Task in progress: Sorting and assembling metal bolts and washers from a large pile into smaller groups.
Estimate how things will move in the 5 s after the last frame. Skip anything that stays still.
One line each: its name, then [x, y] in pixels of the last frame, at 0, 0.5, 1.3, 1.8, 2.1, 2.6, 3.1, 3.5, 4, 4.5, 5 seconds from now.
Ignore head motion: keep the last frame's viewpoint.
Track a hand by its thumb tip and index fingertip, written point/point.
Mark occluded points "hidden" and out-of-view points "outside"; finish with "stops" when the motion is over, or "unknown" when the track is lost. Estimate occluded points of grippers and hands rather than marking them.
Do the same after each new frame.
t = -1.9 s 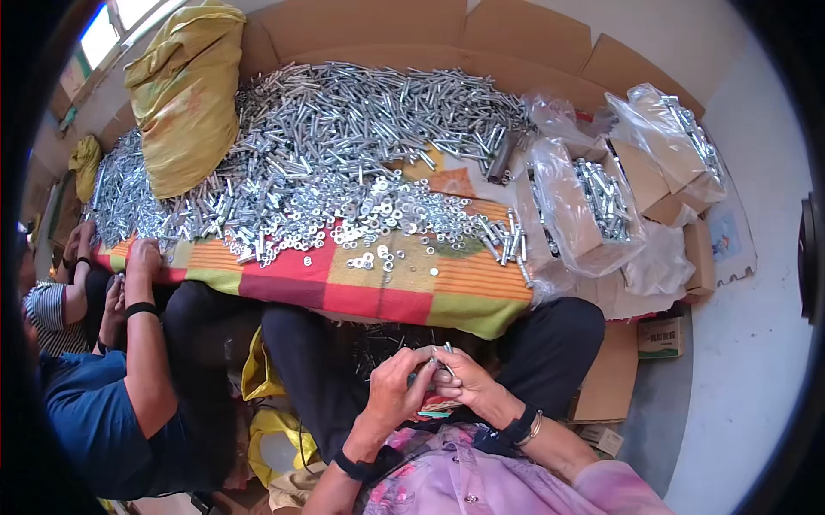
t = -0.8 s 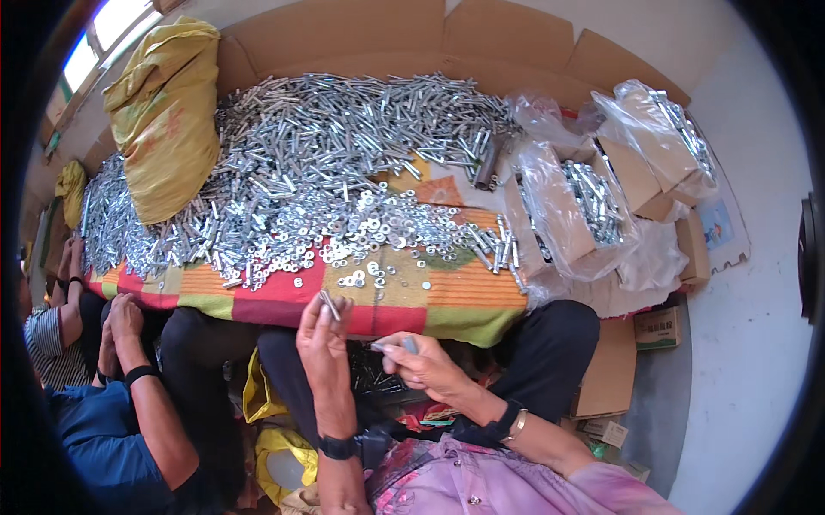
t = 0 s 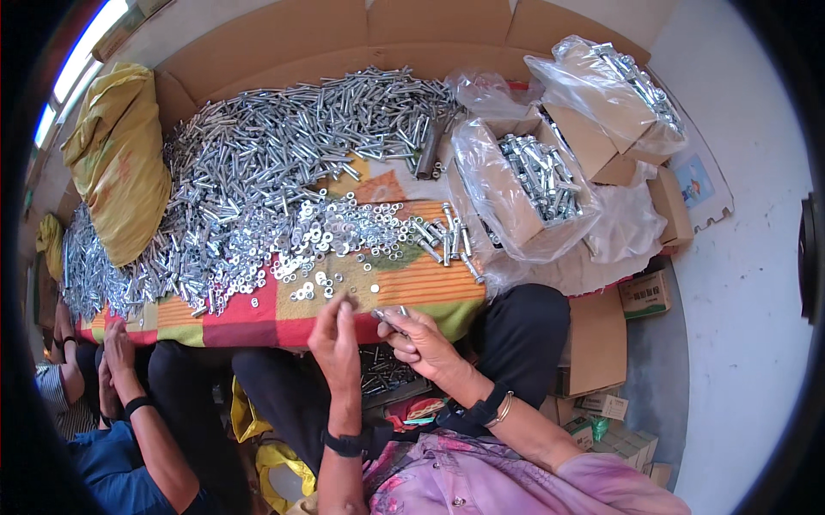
handful of metal bolts: [392, 321] [412, 332] [412, 337] [412, 336] [415, 328] [370, 332] [363, 345] [378, 335] [388, 330] [364, 324] [381, 331]
metal bolt sleeve: [389, 322] [410, 335] [411, 338] [411, 339] [415, 331] [369, 334] hidden hidden hidden hidden hidden
left hand: [346, 309]/[346, 295] [346, 274]/[343, 264] [363, 279]/[360, 273] [361, 283]/[356, 280] [357, 290]/[353, 289] [350, 341]/[350, 331] [265, 274]/[258, 268] [266, 264]/[261, 263] [266, 269]/[262, 263] [343, 326]/[341, 316] [366, 336]/[365, 321]
right hand: [394, 311]/[381, 315] [406, 322]/[394, 329] [406, 327]/[395, 336] [408, 328]/[398, 335] [411, 317]/[398, 322] [361, 319]/[367, 332] [351, 339]/[344, 342] [366, 327]/[362, 332] [378, 319]/[370, 323] [357, 317]/[357, 322] [375, 323]/[370, 308]

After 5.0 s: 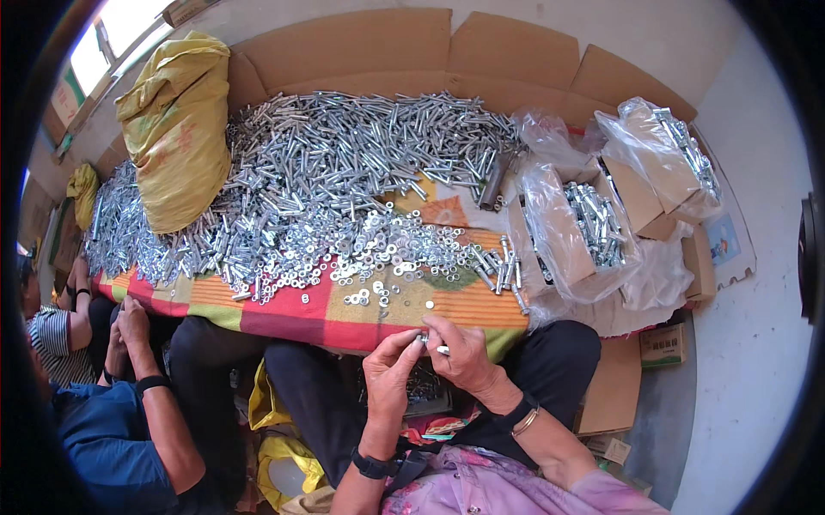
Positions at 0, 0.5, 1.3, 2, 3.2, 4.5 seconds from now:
handful of metal bolts: [434, 345] [432, 357] [432, 375] [431, 302] [425, 301] [456, 290]
left hand: [419, 348]/[420, 333] [428, 365]/[430, 342] [328, 317]/[336, 309] [321, 262]/[318, 249] [366, 307]/[370, 300] [393, 278]/[390, 273]
right hand: [430, 337]/[429, 322] [417, 345]/[412, 354] [421, 373]/[416, 359] [418, 301]/[409, 304] [412, 296]/[405, 308] [454, 274]/[446, 276]

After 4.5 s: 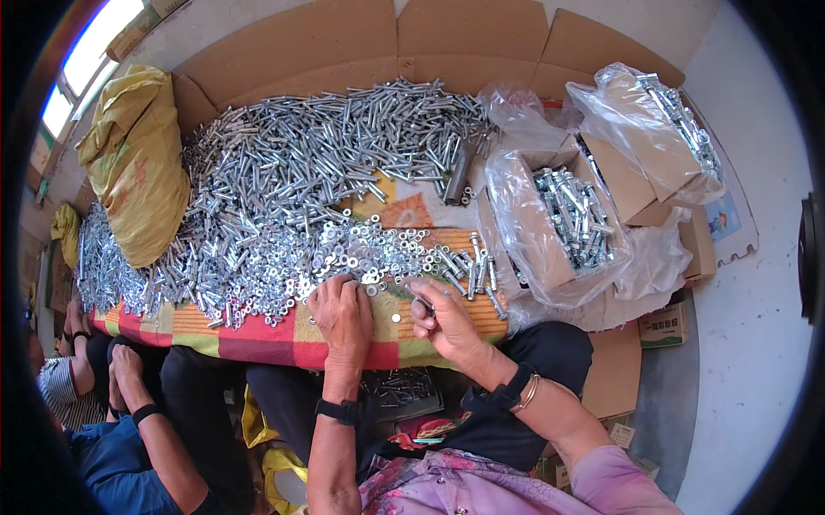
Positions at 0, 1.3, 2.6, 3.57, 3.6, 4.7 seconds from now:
handful of metal bolts: [423, 300] [406, 316] [397, 330] [417, 320] [416, 321] [398, 351]
left hand: [359, 290]/[355, 285] [371, 308]/[368, 306] [293, 289]/[287, 286] [394, 313]/[390, 303] [394, 314]/[390, 304] [386, 362]/[385, 345]
right hand: [419, 284]/[411, 285] [395, 302]/[388, 306] [382, 323]/[385, 331] [412, 297]/[417, 312] [413, 296]/[417, 312] [395, 338]/[389, 337]

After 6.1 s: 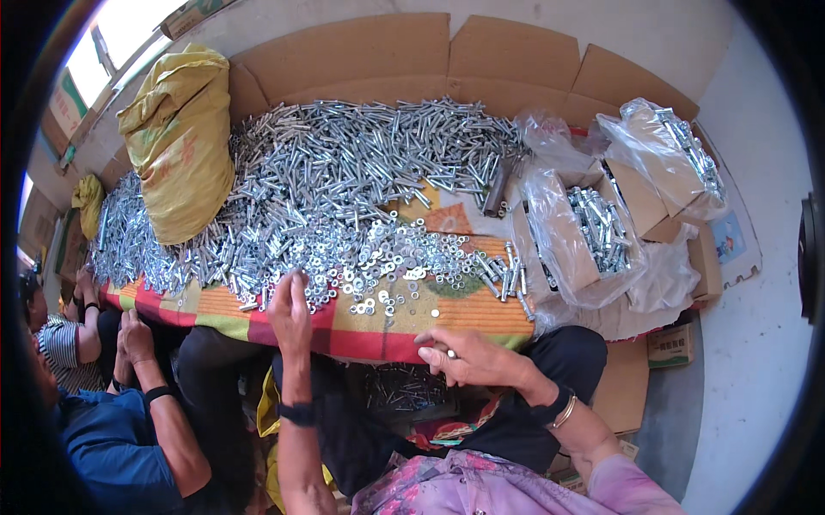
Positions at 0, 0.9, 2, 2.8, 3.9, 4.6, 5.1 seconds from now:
handful of metal bolts: [443, 350] [417, 338] [455, 311] [427, 325] [431, 346] [431, 337] [427, 345]
metal bolt sleeve: hidden [392, 310] [456, 312] hidden [431, 346] [431, 337] hidden
left hand: [295, 280]/[300, 273] [389, 314]/[388, 302] [399, 294]/[396, 288] [415, 330]/[416, 325] [418, 349]/[417, 329] [345, 303]/[343, 298] [417, 351]/[414, 347]
right hand: [424, 354]/[423, 344] [414, 334]/[402, 340] [455, 297]/[448, 301] [426, 318]/[419, 322] [424, 331]/[424, 344] [427, 325]/[421, 332] [432, 340]/[422, 341]

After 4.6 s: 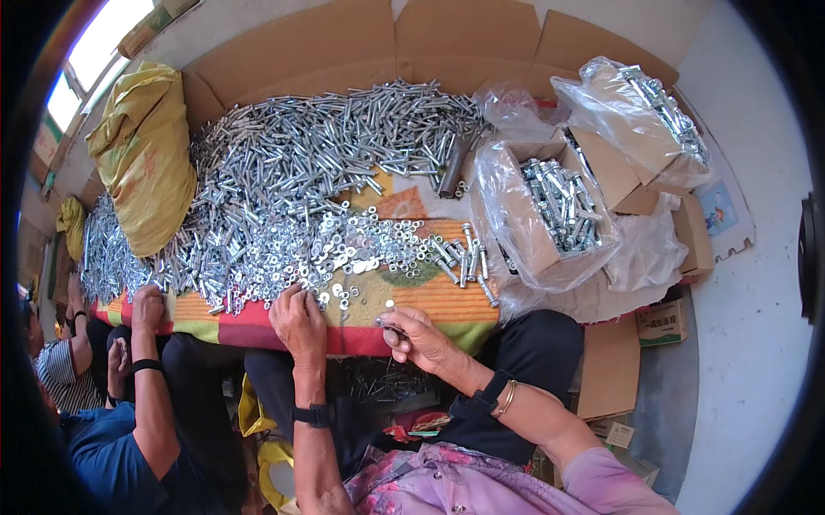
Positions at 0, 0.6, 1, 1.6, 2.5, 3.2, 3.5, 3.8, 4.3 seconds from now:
handful of metal bolts: [392, 328] [386, 337] [406, 326] [414, 337] [395, 339] [398, 335] [404, 339] [407, 337] [401, 360]
metal bolt sleeve: [392, 328] hidden hidden [414, 337] hidden hidden hidden hidden hidden
left hand: [308, 297]/[305, 293] [376, 343]/[371, 340] [380, 339]/[377, 336] [363, 283]/[357, 274] [379, 342]/[381, 337] [383, 343]/[384, 325] [386, 346]/[390, 330] [390, 346]/[393, 330] [396, 357]/[399, 335]
right hand: [386, 316]/[381, 323] [390, 332]/[382, 333] [403, 315]/[395, 321] [412, 325]/[404, 327] [395, 333]/[382, 332] [393, 330]/[398, 319] [402, 328]/[405, 316] [408, 328]/[411, 317] [399, 344]/[394, 355]

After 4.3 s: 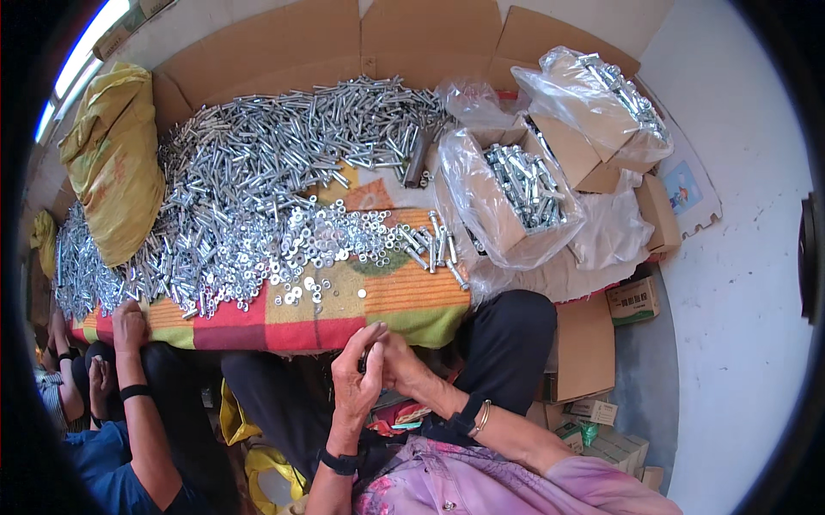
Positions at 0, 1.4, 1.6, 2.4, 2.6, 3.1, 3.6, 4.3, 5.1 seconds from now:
bunch of bare steel bolts: hidden hidden [337, 171] [369, 183] [368, 201] [376, 196] [377, 194] [379, 186] [363, 189]
left hand: [370, 348]/[371, 326] [325, 361]/[309, 342] [327, 362]/[312, 342] [325, 361]/[307, 340] stops
right hand: [372, 335]/[367, 347] [328, 185]/[333, 168] [336, 181]/[344, 168] [369, 198]/[377, 194] [363, 207]/[371, 195] [374, 195]/[370, 200] [378, 185]/[374, 195] [375, 176]/[380, 185] [352, 183]/[354, 196]

